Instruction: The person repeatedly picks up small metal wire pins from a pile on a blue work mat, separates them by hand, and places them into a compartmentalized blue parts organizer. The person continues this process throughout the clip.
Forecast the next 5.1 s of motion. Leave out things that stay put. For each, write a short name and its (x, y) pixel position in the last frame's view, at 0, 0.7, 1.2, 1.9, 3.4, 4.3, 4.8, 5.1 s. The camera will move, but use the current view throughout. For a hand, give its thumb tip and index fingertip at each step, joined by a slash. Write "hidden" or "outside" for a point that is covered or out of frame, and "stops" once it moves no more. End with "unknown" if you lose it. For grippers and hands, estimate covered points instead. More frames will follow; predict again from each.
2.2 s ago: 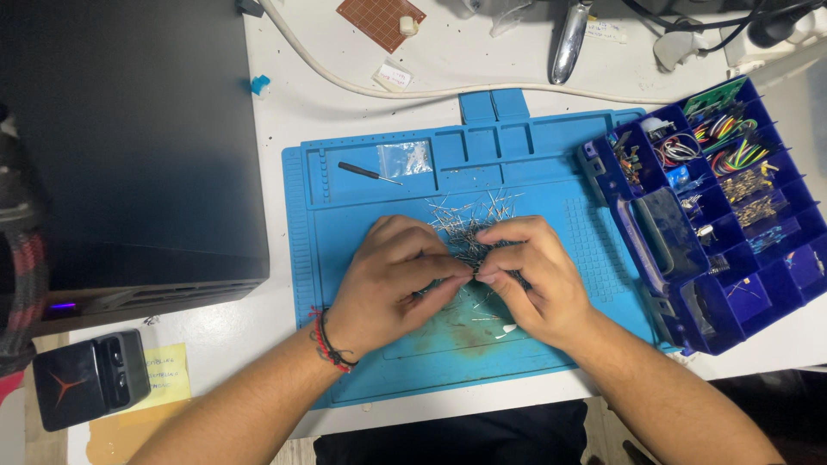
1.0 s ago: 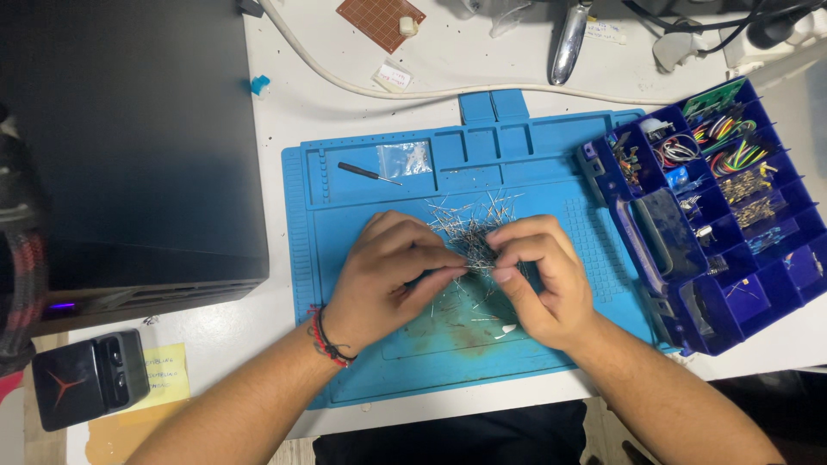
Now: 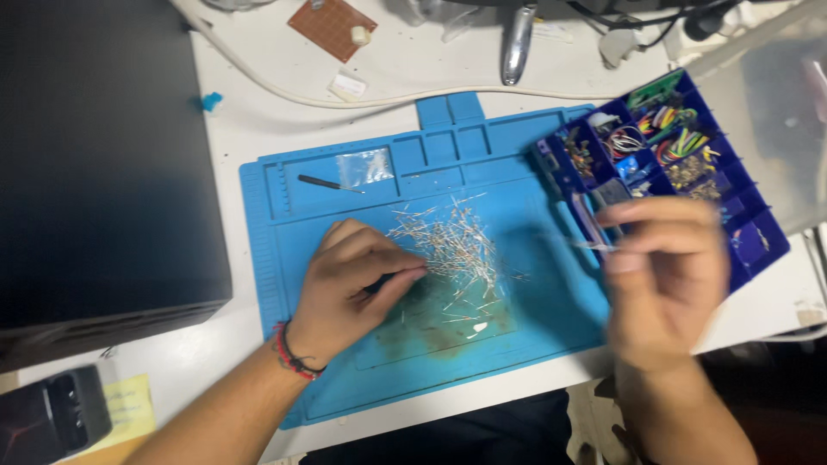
thin metal wire pin: (594, 245) (738, 211) hidden hidden hidden hidden hidden hidden
right hand: (626, 247)/(626, 253) (772, 210)/(773, 209) (815, 187)/outside (457, 263)/(462, 255) (433, 268)/(433, 259) (449, 269)/(447, 265) stops

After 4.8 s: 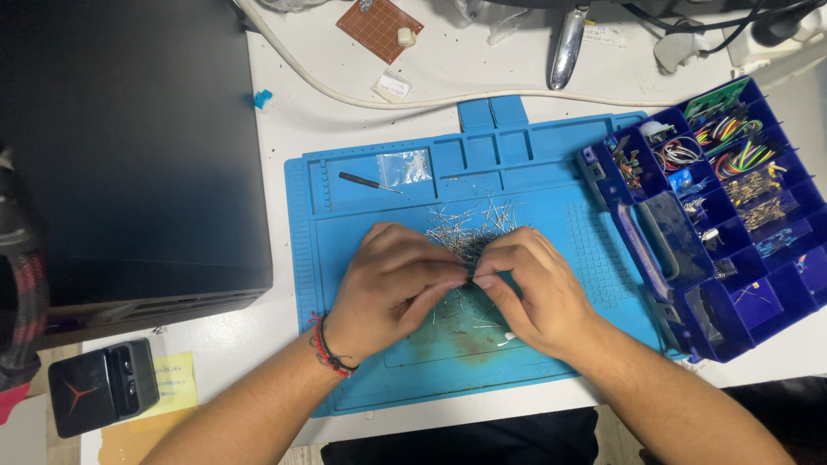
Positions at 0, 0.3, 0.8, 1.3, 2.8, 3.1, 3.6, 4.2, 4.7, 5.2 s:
thin metal wire pin: (470, 276) (470, 274) (535, 253) (532, 264) hidden hidden hidden hidden hidden hidden
left hand: (459, 279)/(468, 276) (457, 276)/(462, 276) (441, 282)/(460, 270) (457, 272)/(457, 266) (458, 277)/(464, 270) (462, 279)/(463, 272) (456, 277)/(460, 272) stops
right hand: (481, 274)/(477, 272) (482, 273)/(480, 269) (519, 244)/(537, 254) (513, 255)/(533, 267) (468, 271)/(470, 266) (469, 270)/(473, 270) (477, 268)/(479, 273) (472, 269)/(472, 260) (468, 271)/(470, 269) (475, 266)/(477, 260)

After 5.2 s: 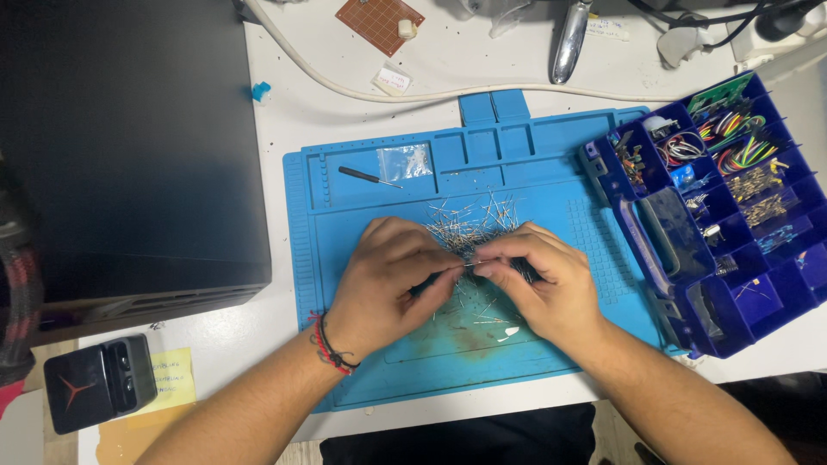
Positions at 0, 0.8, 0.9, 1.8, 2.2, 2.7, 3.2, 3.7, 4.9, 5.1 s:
right hand: (477, 262)/(480, 255) (471, 267)/(476, 270) (471, 266)/(476, 271) (471, 262)/(479, 260) (466, 269)/(473, 264) (468, 266)/(476, 270) (484, 263)/(493, 241) (474, 261)/(475, 261) (482, 273)/(476, 273) (482, 273)/(476, 271)

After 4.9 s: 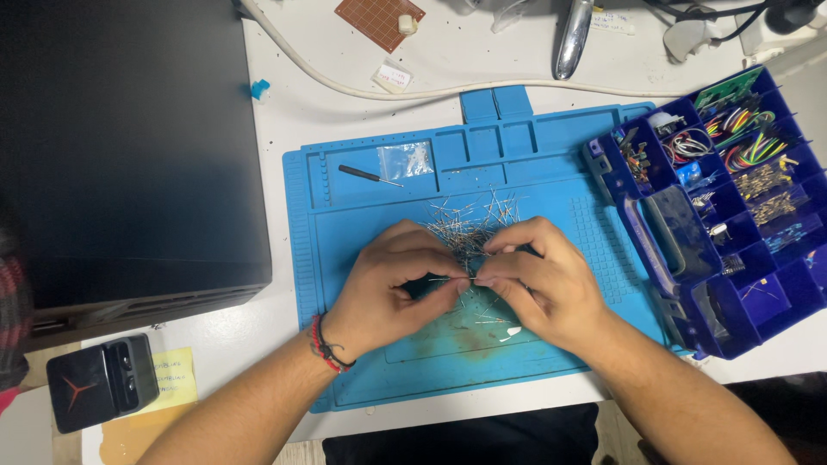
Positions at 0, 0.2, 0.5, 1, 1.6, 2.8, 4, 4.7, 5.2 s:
thin metal wire pin: hidden hidden hidden hidden (473, 256) (472, 276) (471, 268) (742, 187) hidden
left hand: (466, 279)/(467, 277) (467, 279)/(465, 277) (441, 243)/(444, 240) (433, 237)/(438, 225) (447, 246)/(450, 238) (467, 277)/(470, 275) (465, 274)/(472, 267) (470, 309)/(483, 294) (465, 304)/(481, 292)
right hand: (484, 273)/(478, 273) (484, 273)/(478, 271) (479, 262)/(480, 258) (477, 259)/(472, 261) (486, 260)/(479, 256) (476, 273)/(475, 271) (473, 266)/(476, 259) (761, 199)/(743, 203) outside

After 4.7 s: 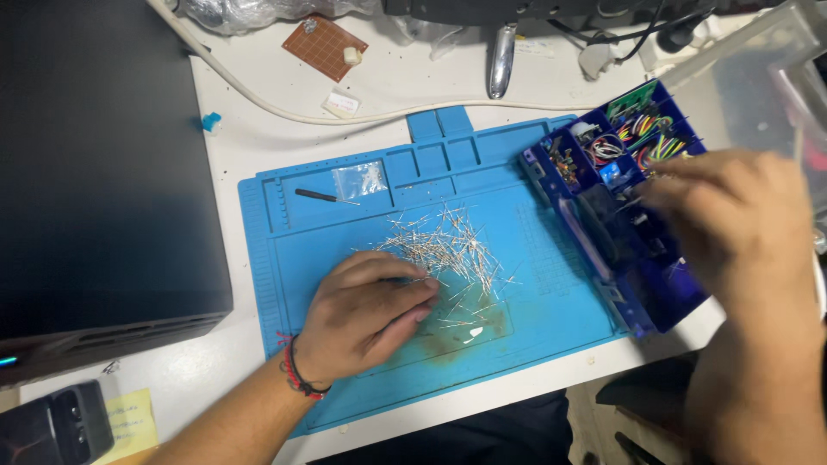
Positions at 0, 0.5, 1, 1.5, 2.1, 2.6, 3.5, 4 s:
thin metal wire pin: hidden hidden hidden hidden (425, 266) (438, 250) (427, 273) (442, 268)
left hand: (423, 309)/(434, 295) (419, 306)/(433, 293) (406, 288)/(421, 277) (408, 275)/(414, 244) (414, 271)/(419, 264) (397, 257)/(407, 247) (416, 277)/(422, 272) (412, 269)/(421, 260)
right hand: (658, 189)/(645, 194) (722, 154)/(748, 118) (454, 287)/(450, 237) (440, 258)/(439, 253) (433, 266)/(435, 262) (444, 254)/(443, 246) (433, 281)/(436, 274) (453, 272)/(462, 266)

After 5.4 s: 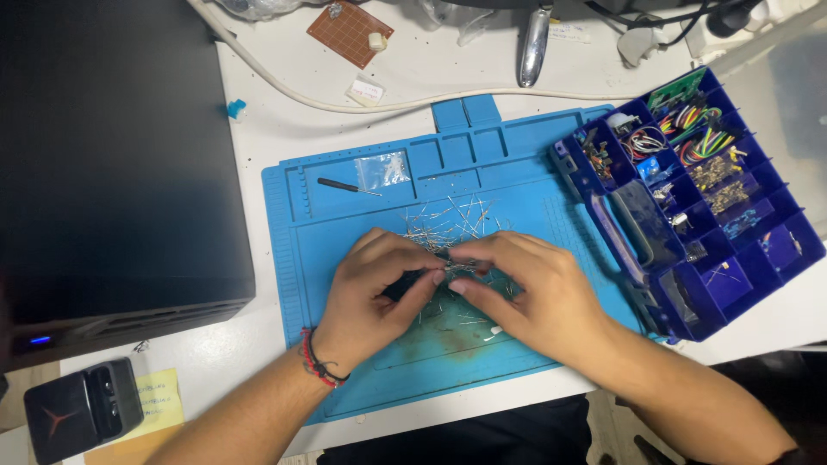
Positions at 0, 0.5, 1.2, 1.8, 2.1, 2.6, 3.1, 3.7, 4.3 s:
thin metal wire pin: (450, 266) (445, 267) (449, 269) (452, 264) (447, 263) (445, 272) (447, 270) (613, 249) hidden
left hand: (440, 273)/(440, 268) (439, 270)/(445, 264) (441, 273)/(450, 267) (441, 268)/(442, 260) (440, 268)/(441, 263) (442, 274)/(443, 276) (444, 275)/(445, 272) (447, 275)/(445, 264) (412, 260)/(442, 253)
right hand: (456, 286)/(452, 255) (447, 272)/(447, 264) (451, 268)/(454, 265) (460, 258)/(463, 256) (451, 264)/(454, 259) (446, 276)/(449, 267) (449, 271)/(453, 265) (630, 259)/(626, 257) (786, 189)/(757, 180)

